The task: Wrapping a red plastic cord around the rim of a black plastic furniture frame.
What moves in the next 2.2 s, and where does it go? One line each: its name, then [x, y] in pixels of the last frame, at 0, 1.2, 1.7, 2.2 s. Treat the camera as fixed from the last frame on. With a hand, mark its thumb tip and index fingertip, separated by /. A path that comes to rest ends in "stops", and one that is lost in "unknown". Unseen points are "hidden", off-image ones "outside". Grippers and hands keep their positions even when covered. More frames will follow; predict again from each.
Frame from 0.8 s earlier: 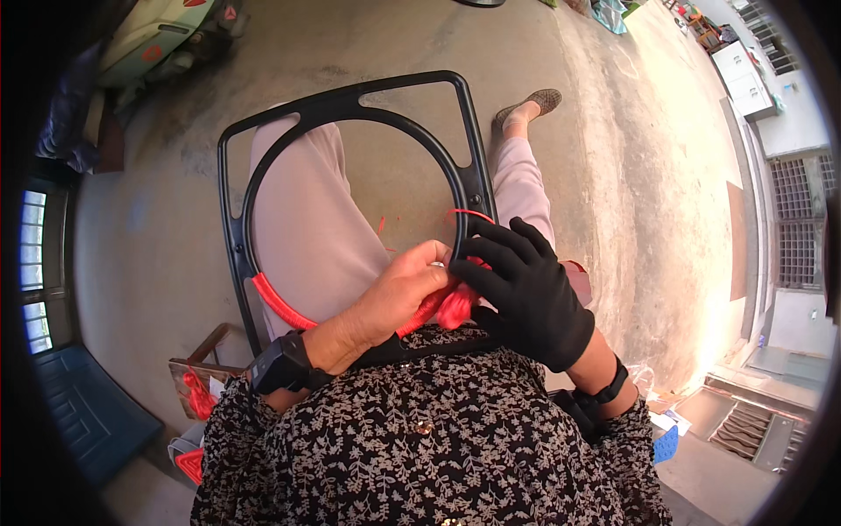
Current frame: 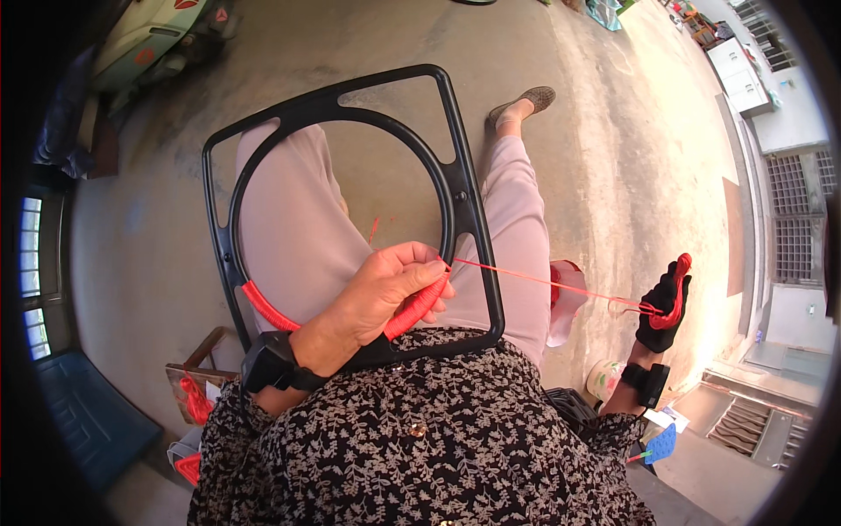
black plastic furniture frame: [348, 221] [347, 197] [353, 209] [349, 218]
red plastic cord bundle: [674, 297] [434, 300] [596, 279] [653, 245]
left hand: [436, 261]/[441, 272] [424, 266]/[428, 261] [433, 261]/[434, 277] [438, 255]/[441, 265]
right hand: [676, 277]/[665, 262] [455, 289]/[449, 258] [612, 266]/[584, 238] [665, 227]/[645, 208]

